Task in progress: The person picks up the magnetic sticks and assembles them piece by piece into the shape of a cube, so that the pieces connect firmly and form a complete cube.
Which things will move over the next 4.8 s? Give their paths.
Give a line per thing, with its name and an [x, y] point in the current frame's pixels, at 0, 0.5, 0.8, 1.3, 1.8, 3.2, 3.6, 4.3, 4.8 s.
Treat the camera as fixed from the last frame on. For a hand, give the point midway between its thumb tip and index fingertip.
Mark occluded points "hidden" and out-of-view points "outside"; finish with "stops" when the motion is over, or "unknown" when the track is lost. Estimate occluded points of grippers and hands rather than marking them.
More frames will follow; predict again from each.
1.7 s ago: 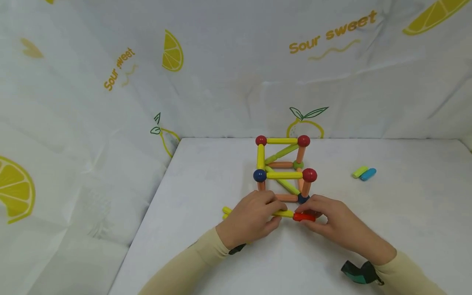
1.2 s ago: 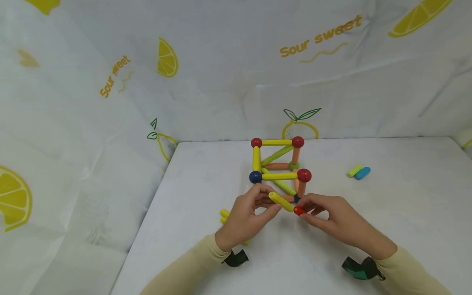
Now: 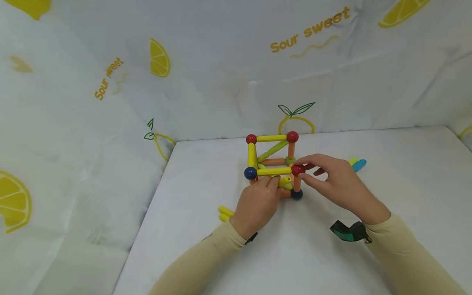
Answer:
long yellow magnetic stick: [285, 181] [286, 180] [286, 180] [281, 182] [275, 182] [276, 145] stops
short red magnetic stick: hidden hidden hidden [264, 190] [258, 185] [261, 155] stops
long yellow magnetic stick: [228, 212] [228, 212] [228, 212] [228, 212] [228, 212] [228, 215] [260, 188] [276, 170] [276, 170]
left hand: [286, 187] [285, 189] [284, 187] [256, 197] [255, 189] [236, 216] [267, 193] [281, 173] [280, 170]
right hand: [304, 172] [303, 172] [303, 174] [308, 154] [302, 166] stops

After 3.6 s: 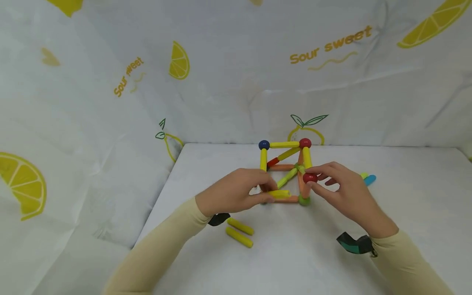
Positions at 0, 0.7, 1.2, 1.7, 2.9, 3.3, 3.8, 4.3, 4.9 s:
long yellow magnetic stick: [277, 193] [290, 177] [289, 177] [284, 177] stops
long yellow magnetic stick: [240, 226] [240, 226] [240, 226] [242, 226] [280, 214] [284, 212] [288, 207] [284, 195] [278, 188]
short blue magnetic stick: [369, 179] [369, 179] [369, 179] [369, 179] [305, 218] [304, 218] [303, 219] [303, 208] [296, 200]
left hand: [279, 199] [293, 181] [292, 178] [249, 222] [286, 218] [293, 214] [295, 207] [298, 202] [292, 193]
right hand: [313, 181] [313, 181] [314, 178] [368, 179] [307, 222] [308, 222] [307, 221] [307, 212] [311, 198]

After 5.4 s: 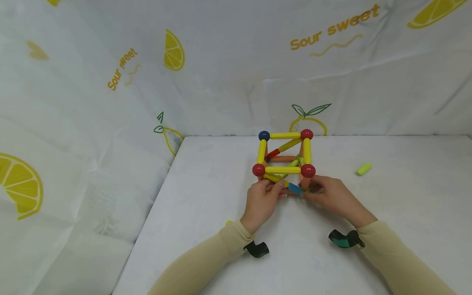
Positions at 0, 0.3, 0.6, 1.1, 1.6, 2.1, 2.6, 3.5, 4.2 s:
long yellow magnetic stick: [229, 223] [229, 223] [229, 223] [244, 231] [255, 219] [273, 213] [282, 212] [287, 204] [283, 151]
short lime green magnetic stick: [364, 169] [364, 169] [364, 169] [363, 172] [367, 183] [320, 209] [309, 214] [313, 210] [307, 138]
left hand: [291, 184] [289, 188] [269, 213] [253, 235] [266, 223] [283, 217] [292, 216] [292, 206] [288, 161]
right hand: [308, 195] [310, 193] [325, 183] [369, 175] [367, 187] [317, 212] [306, 218] [311, 214] [310, 144]

